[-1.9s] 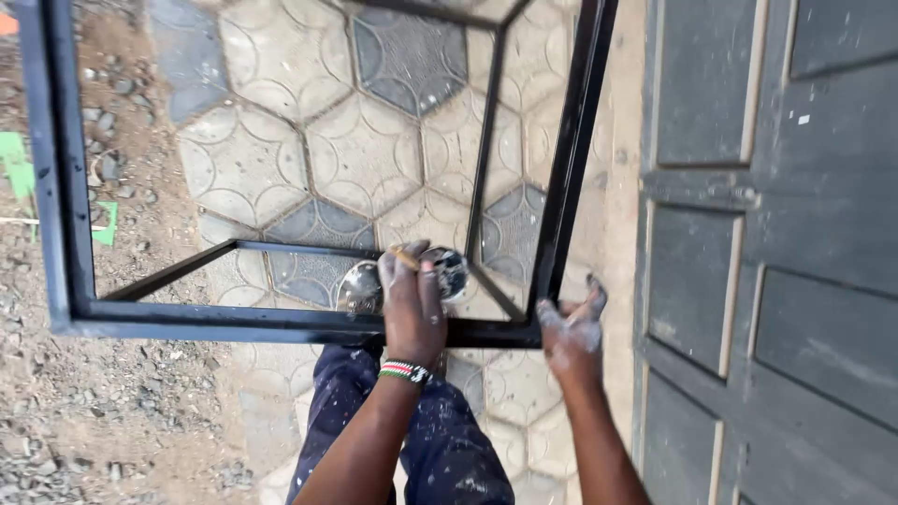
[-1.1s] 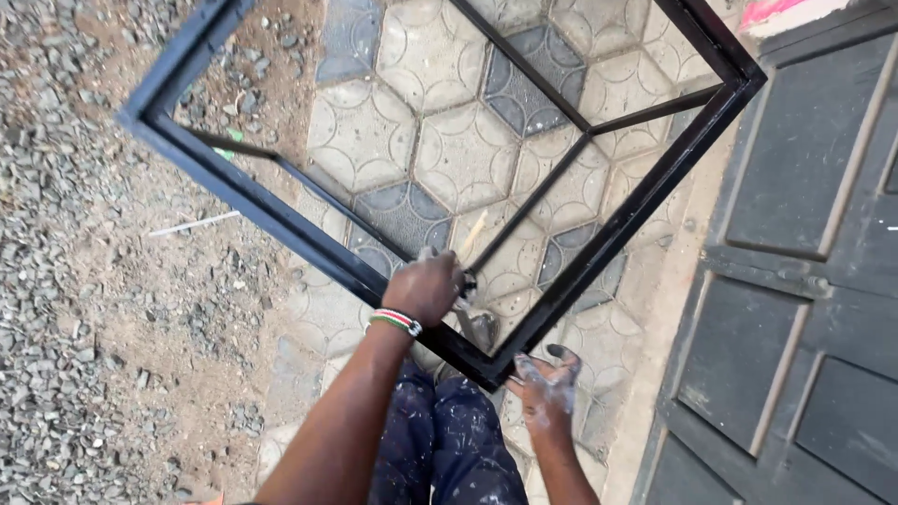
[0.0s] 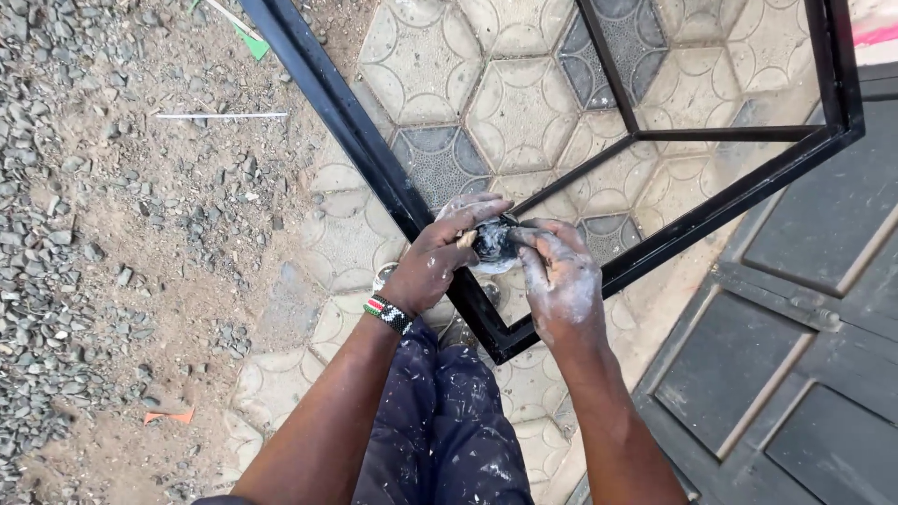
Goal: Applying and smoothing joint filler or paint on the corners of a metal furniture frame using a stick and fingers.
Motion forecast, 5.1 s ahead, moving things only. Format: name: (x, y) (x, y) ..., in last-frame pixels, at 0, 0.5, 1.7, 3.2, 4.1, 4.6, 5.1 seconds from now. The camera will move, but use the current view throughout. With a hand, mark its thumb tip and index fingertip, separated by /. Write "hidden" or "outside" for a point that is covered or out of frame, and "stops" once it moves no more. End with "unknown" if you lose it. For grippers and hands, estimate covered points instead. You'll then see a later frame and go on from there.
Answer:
small round paint tin: (492, 243) (512, 237) (468, 257) (543, 280) (540, 273) (530, 257) (528, 256)
thin wooden stick: (467, 238) (538, 223) (412, 234) (536, 239) (531, 228) (540, 216) (539, 215)
small black paint-soaked sponge: (519, 236) (515, 256) (563, 256) (574, 302) (633, 266) (554, 317) (584, 293)
left hand: (482, 249)/(509, 201) (508, 227)/(540, 211) (446, 253)/(442, 220) (535, 273)/(524, 258) (529, 266)/(524, 256) (519, 255)/(512, 247) (517, 255)/(509, 249)
right hand: (522, 246)/(519, 234) (502, 271)/(505, 260) (564, 258)/(557, 250) (577, 311)/(564, 304) (639, 285)/(635, 274) (556, 329)/(544, 328) (594, 308)/(569, 314)

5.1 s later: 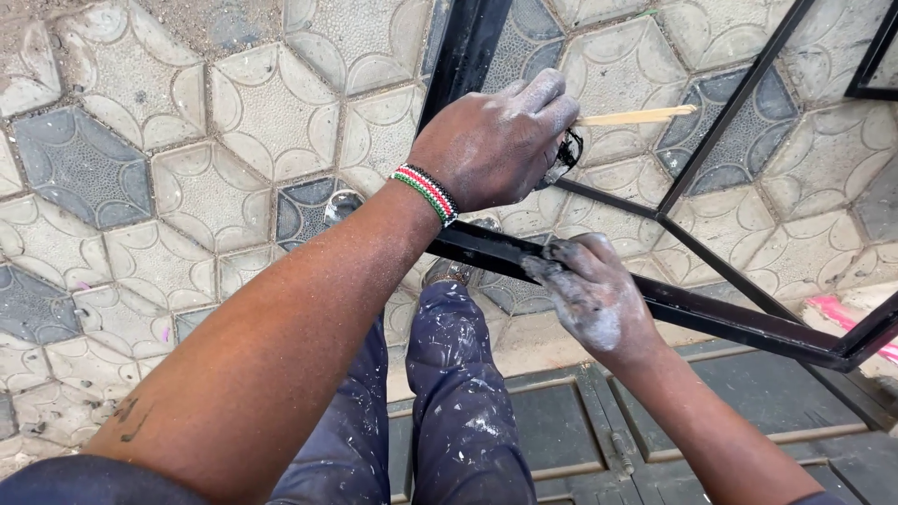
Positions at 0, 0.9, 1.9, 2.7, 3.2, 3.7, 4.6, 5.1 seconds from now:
small round paint tin: (564, 153) (564, 161) (587, 193) (580, 191) (580, 190) (576, 194) (580, 192) (591, 196)
thin wooden stick: (631, 116) (624, 131) (605, 127) (596, 120) (592, 121) (590, 125) (601, 132) (603, 129)
small black paint-soaked sponge: (557, 254) (612, 283) (594, 268) (655, 287) (630, 271) (709, 310) (694, 297) (713, 304)
left hand: (557, 139)/(556, 123) (558, 147)/(554, 135) (580, 169)/(577, 151) (571, 168)/(567, 154) (570, 168)/(567, 154) (569, 171)/(562, 155) (570, 175)/(564, 163) (587, 175)/(571, 172)
right hand: (548, 277)/(523, 258) (602, 293)/(605, 274) (580, 274)/(587, 266) (635, 308)/(639, 300) (611, 293)/(602, 292) (702, 318)/(706, 309) (685, 305)/(688, 299) (700, 318)/(694, 302)

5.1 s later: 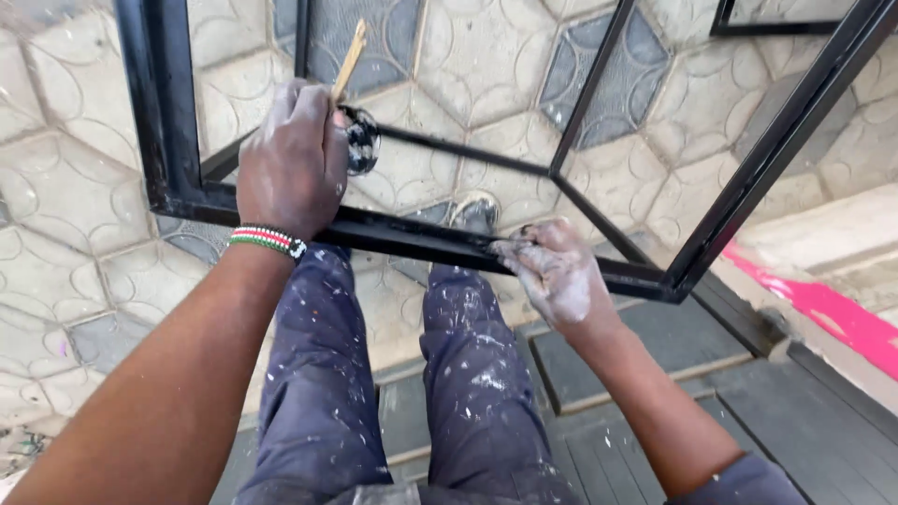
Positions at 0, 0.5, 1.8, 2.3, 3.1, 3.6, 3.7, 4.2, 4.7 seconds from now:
small round paint tin: (356, 140) (432, 152) (442, 157) stops
thin wooden stick: (347, 65) (414, 78) (441, 83) (442, 85) (435, 82) stops
small black paint-soaked sponge: (514, 244) (481, 232) (465, 230) (509, 247) (516, 245) (525, 253) (489, 246) (496, 242) (573, 267)
left hand: (339, 116)/(331, 116) (408, 130)/(404, 135) (427, 140)/(416, 130) (429, 141)/(417, 131) (424, 140)/(416, 137) (423, 140)/(415, 130) (423, 141)/(414, 127) (425, 142)/(416, 128) (423, 143)/(418, 136)
right hand: (504, 260)/(495, 245) (469, 254)/(461, 241) (458, 250)/(454, 238) (505, 261)/(491, 257) (520, 264)/(495, 255) (521, 267)/(511, 249) (479, 259)/(478, 244) (490, 263)/(469, 249) (568, 281)/(567, 265)

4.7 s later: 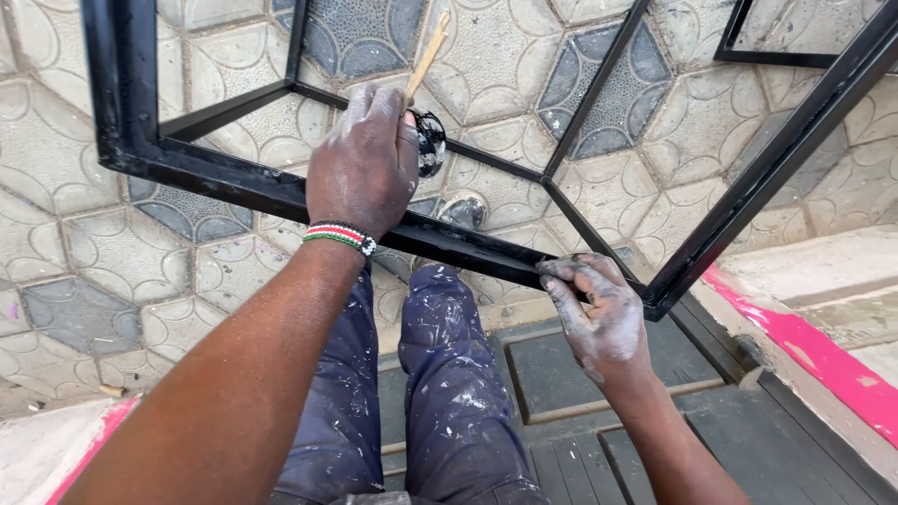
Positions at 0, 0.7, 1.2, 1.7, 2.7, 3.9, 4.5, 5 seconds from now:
small black paint-soaked sponge: (556, 271) (510, 243) (507, 250) (504, 244) (472, 230) (575, 273) (543, 259) (614, 268)
right hand: (549, 284)/(550, 267) (503, 262)/(500, 248) (494, 264)/(491, 247) (497, 261)/(481, 251) (454, 258)/(442, 243) (551, 277)/(564, 275) (525, 285)/(527, 279) (578, 290)/(587, 283)

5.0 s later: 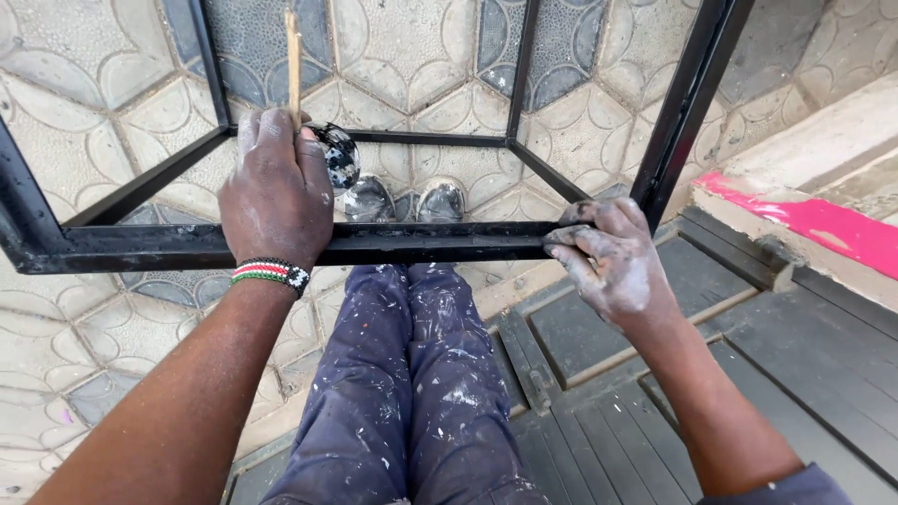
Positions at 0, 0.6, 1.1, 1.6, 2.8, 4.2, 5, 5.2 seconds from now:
small round paint tin: (337, 156) (381, 161) (459, 157) (464, 158) (466, 162) (476, 168) (483, 185) (482, 188)
thin wooden stick: (295, 73) (372, 96) (442, 84) (459, 85) (469, 83) (478, 103) (512, 125) (512, 129)
small black paint-soaked sponge: (572, 217) (476, 214) (576, 211) (580, 227) (561, 226) (586, 202) (499, 189) hidden
left hand: (302, 134)/(302, 129) (367, 144)/(355, 143) (436, 134)/(435, 123) (443, 136)/(437, 123) (447, 142)/(443, 132) (463, 143)/(460, 141) (475, 160)/(483, 139) (475, 163)/(480, 143)
right hand: (543, 251)/(550, 241) (450, 250)/(453, 244) (555, 240)/(558, 235) (560, 245)/(574, 242) (563, 234)/(562, 227) (575, 235)/(568, 215) (491, 201)/(497, 183) (504, 202)/(500, 212)

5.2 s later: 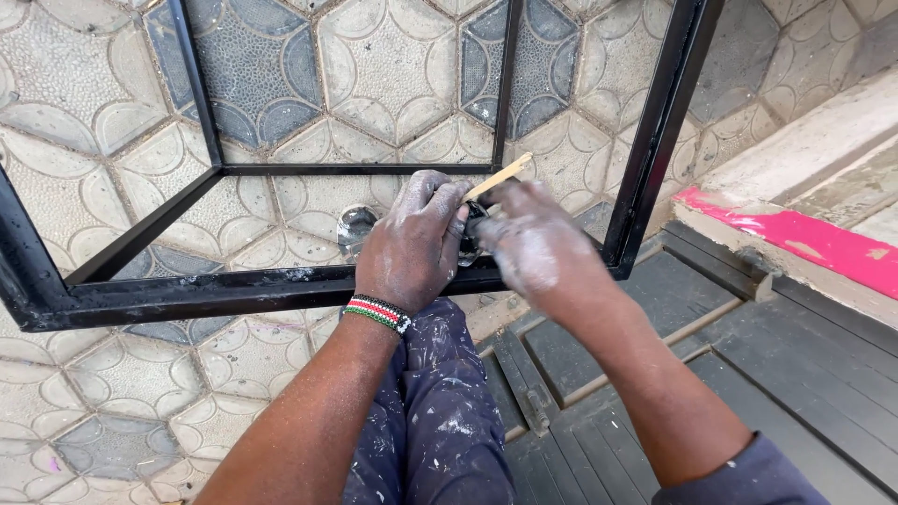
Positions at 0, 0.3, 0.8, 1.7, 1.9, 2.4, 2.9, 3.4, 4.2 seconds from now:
small round paint tin: (470, 231) (470, 236) (469, 232) (467, 224) (459, 215) (427, 216) (426, 223) stops
thin wooden stick: (495, 178) (508, 194) (512, 197) (453, 160) (421, 150) (382, 127) (397, 122) (393, 141) (399, 160)
small black paint-soaked sponge: hidden hidden hidden (510, 220) (493, 211) (463, 205) (451, 209) (458, 210) (457, 226)
left hand: (462, 210)/(467, 190) (469, 218)/(473, 204) (469, 226)/(473, 210) (453, 198)/(466, 179) (441, 182)/(460, 171) (405, 162)/(432, 168) (423, 172)/(444, 176) (418, 163)/(431, 170) (424, 172)/(408, 205)
right hand: (491, 244)/(488, 252) (486, 252)/(483, 260) (487, 240)/(482, 248) (504, 238)/(507, 226) (479, 227)/(489, 216) (464, 212)/(469, 193) (427, 215)/(457, 189) (453, 229)/(453, 212) (442, 230)/(456, 220)

